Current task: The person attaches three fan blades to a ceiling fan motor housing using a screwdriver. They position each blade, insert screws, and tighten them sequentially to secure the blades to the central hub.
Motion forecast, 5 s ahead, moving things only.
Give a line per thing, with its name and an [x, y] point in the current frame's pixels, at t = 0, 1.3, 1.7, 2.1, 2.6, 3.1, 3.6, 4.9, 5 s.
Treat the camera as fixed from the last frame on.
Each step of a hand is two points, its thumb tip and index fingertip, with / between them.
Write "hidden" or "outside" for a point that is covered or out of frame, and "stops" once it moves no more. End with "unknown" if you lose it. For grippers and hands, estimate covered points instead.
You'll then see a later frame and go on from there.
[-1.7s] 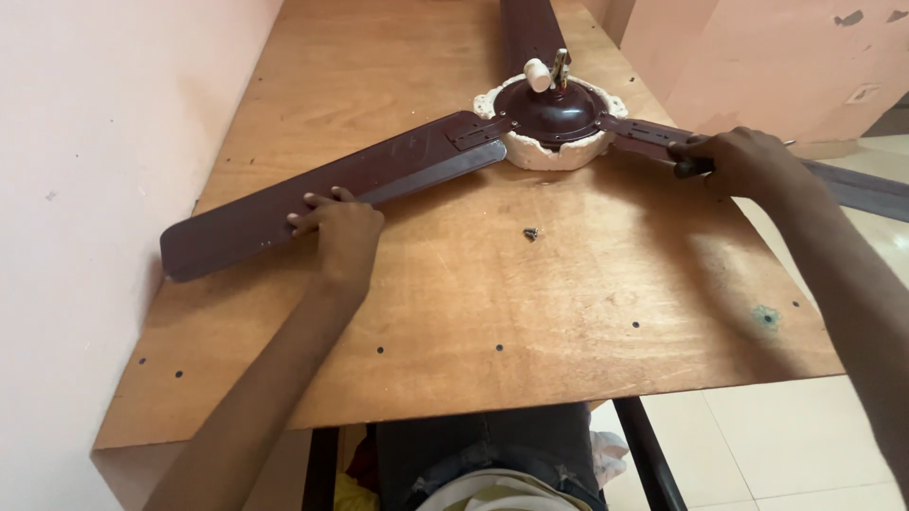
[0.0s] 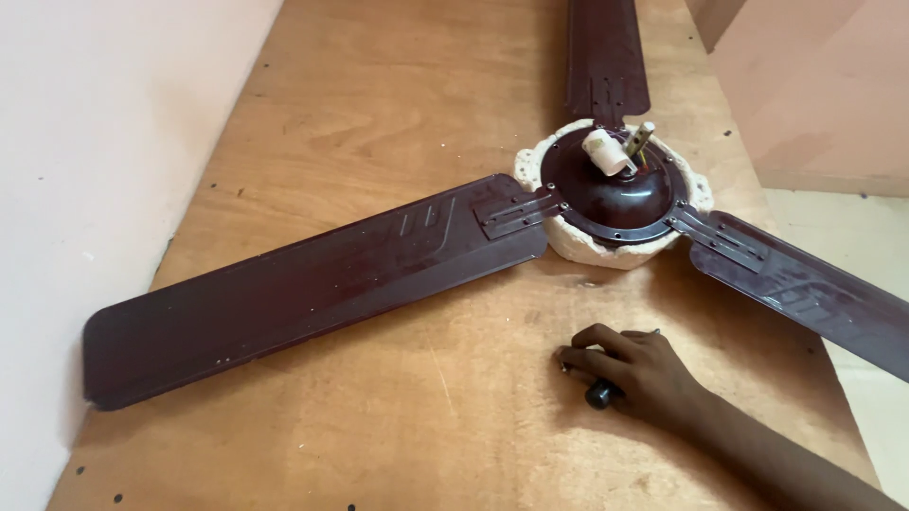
black-handled screwdriver: [604, 392] [668, 207] [654, 228] [647, 238] [734, 174] [718, 172] [709, 173] [668, 152] [669, 154]
small metal screw: [564, 368] hidden hidden hidden hidden [631, 224] [631, 223] hidden hidden
right hand: [587, 385]/[564, 356] [648, 214]/[650, 192] [646, 226]/[638, 202] [639, 234]/[629, 217] [714, 201]/[727, 158] [717, 184]/[734, 150] [698, 188]/[719, 140] [667, 146]/[655, 110] [666, 142]/[659, 109]

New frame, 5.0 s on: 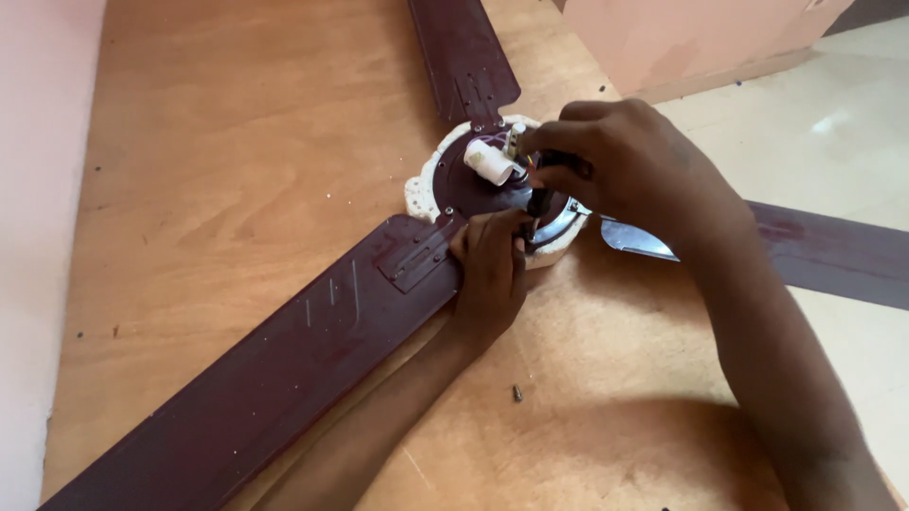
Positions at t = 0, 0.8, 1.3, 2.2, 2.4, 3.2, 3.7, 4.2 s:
black-handled screwdriver: [543, 186] [535, 182] [546, 174] [551, 173] [550, 166] [554, 173] [553, 183] [549, 180]
left hand: [520, 242]/[531, 216] [544, 231]/[523, 192] [551, 198]/[536, 159] [545, 208]/[557, 183] [559, 200]/[552, 177] [556, 206]/[559, 171] [542, 217]/[553, 189] [537, 202]/[556, 177]
right hand: [536, 174]/[516, 139] [541, 171]/[521, 143] [542, 169]/[534, 135] [554, 180]/[552, 149] [546, 177]/[543, 144] [560, 181]/[553, 150] [557, 188]/[537, 160] [551, 186]/[548, 158]

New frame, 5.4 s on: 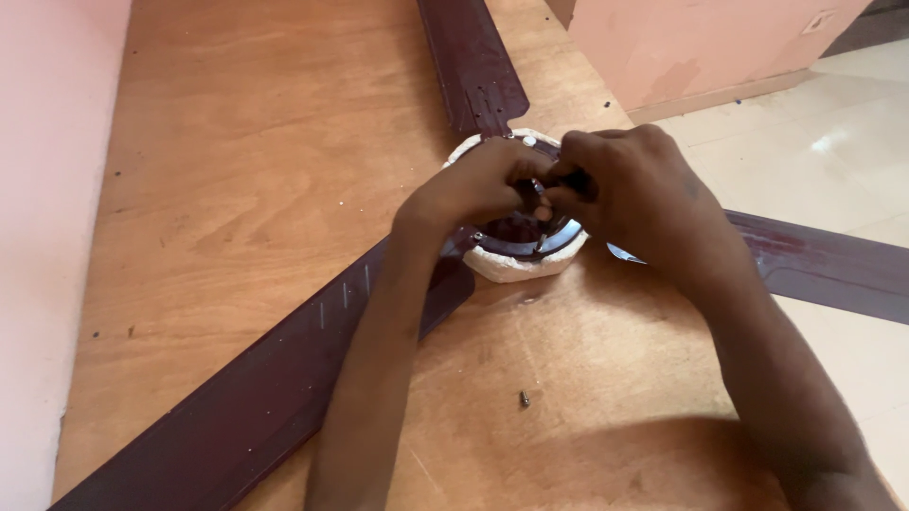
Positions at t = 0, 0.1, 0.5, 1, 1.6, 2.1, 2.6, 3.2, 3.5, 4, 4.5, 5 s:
black-handled screwdriver: [560, 186] [559, 189] [600, 187] [737, 206] [713, 193] [696, 182] [685, 182] [671, 177] [554, 114] [460, 104] [448, 113] [438, 118]
small metal screw: [524, 399] [524, 399] [524, 399] hidden hidden [451, 164] stops
left hand: [546, 213]/[560, 196] [537, 215]/[550, 198] [549, 275]/[547, 259] [522, 396]/[533, 395] [475, 223]/[474, 216] [450, 158]/[452, 157] [448, 158]/[447, 150] [452, 166]/[451, 154] stops
right hand: [548, 198]/[565, 175] [545, 203]/[560, 172] [591, 204]/[600, 163] [760, 202]/[772, 147] [732, 178]/[743, 133] [708, 175]/[719, 127] [695, 173]/[708, 125] [678, 166]/[689, 121] [563, 88]/[570, 53] [465, 76]/[451, 51] [457, 76]/[433, 58] [432, 95]/[418, 68]

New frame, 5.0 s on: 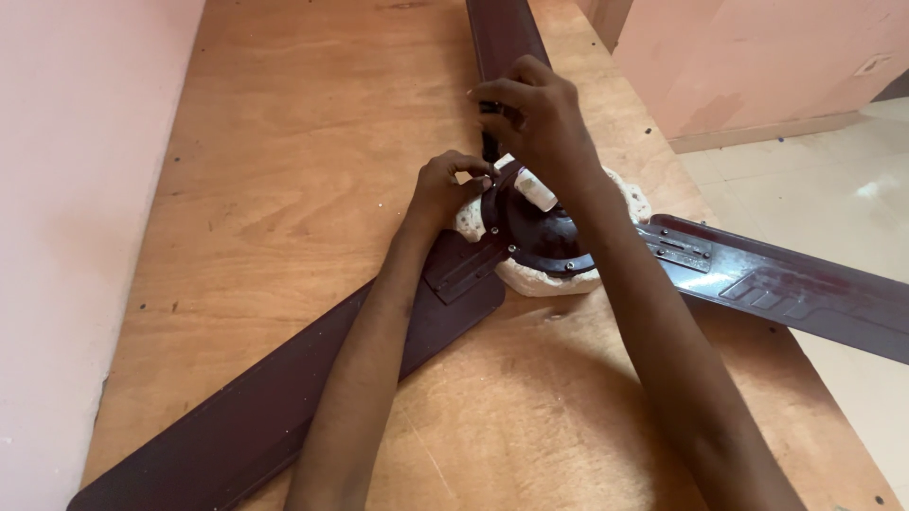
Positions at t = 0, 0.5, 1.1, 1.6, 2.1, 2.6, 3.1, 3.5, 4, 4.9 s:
black-handled screwdriver: [490, 138] [491, 140] [487, 141] [486, 145] [492, 146] [510, 140] [496, 136] [499, 141] [498, 136] [500, 146]
left hand: [488, 185]/[492, 170] [491, 184]/[493, 168] [491, 182]/[493, 169] [493, 184]/[494, 171] [493, 185]/[495, 170] [493, 183]/[495, 169] [491, 183]/[494, 171] [493, 184]/[498, 172] [495, 176]/[489, 132] [499, 87]/[516, 98]
right hand: [486, 116]/[476, 90] [486, 120]/[473, 85] [485, 122]/[468, 95] [478, 128]/[463, 100] [485, 131]/[470, 104] [493, 121]/[514, 105] [494, 150]/[481, 114] [500, 145]/[489, 110] [493, 153]/[490, 109] [499, 139]/[499, 110]

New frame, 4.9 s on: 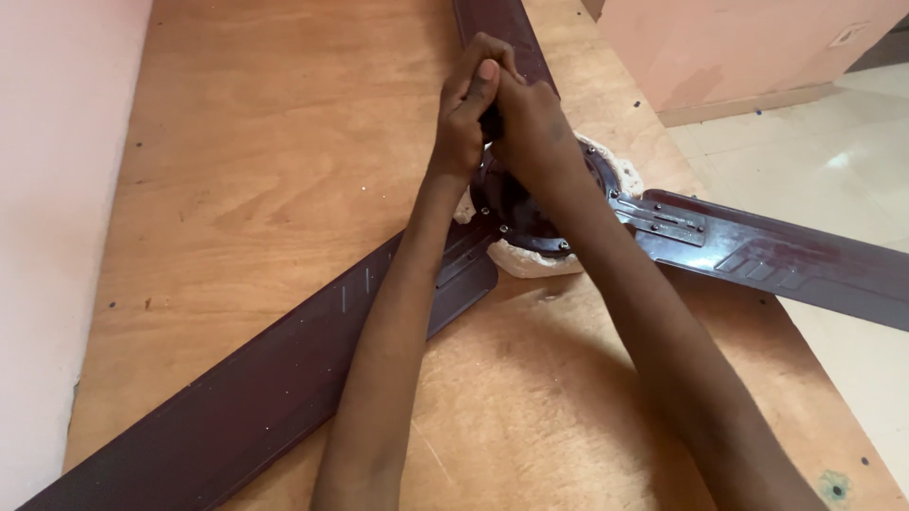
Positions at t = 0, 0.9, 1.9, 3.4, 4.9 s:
black-handled screwdriver: [491, 125] [491, 124] [496, 162] [491, 154] [485, 170]
left hand: [491, 60]/[508, 72] [497, 56]/[512, 83] [508, 107]/[524, 119] [501, 100]/[500, 105] [517, 160]/[521, 126]
right hand: [489, 118]/[489, 87] [494, 109]/[502, 71] [497, 165]/[502, 124] [500, 157]/[478, 122] [480, 158]/[494, 126]

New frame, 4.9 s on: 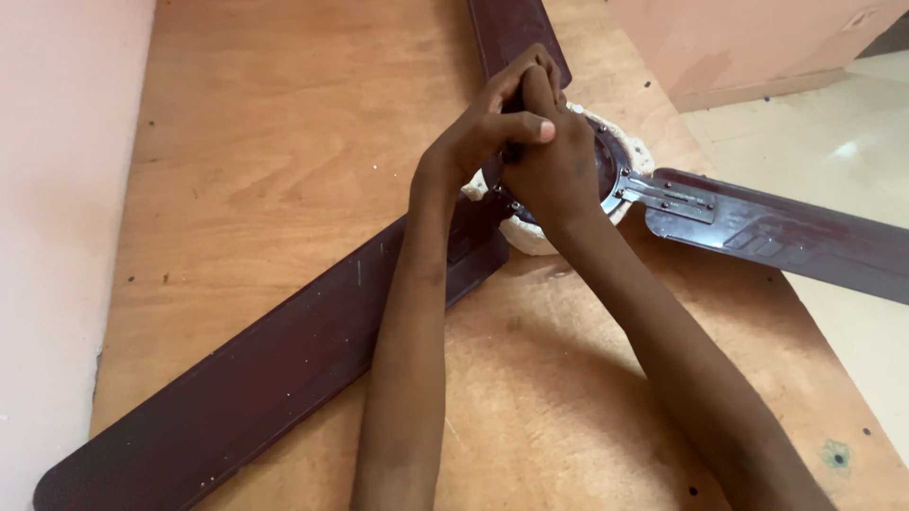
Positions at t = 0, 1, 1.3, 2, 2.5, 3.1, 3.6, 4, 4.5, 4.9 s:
black-handled screwdriver: [511, 142] [532, 141] [531, 145] [529, 145] [518, 137] hidden hidden hidden hidden hidden
left hand: [546, 131]/[548, 98] [557, 136]/[565, 87] [548, 139]/[558, 92] [548, 137]/[548, 93] [578, 95]/[559, 44] [571, 98]/[569, 92] outside [582, 97]/[553, 57] [644, 120]/[634, 84] [747, 62]/outside
right hand: [506, 131]/[522, 97] [544, 144]/[522, 105] [544, 145]/[526, 110] [548, 147]/[519, 113] [512, 147]/[509, 122] [508, 156]/[501, 128] [501, 178]/[497, 156] [466, 179]/[462, 165] [515, 141]/[494, 121] [508, 144]/[493, 134]

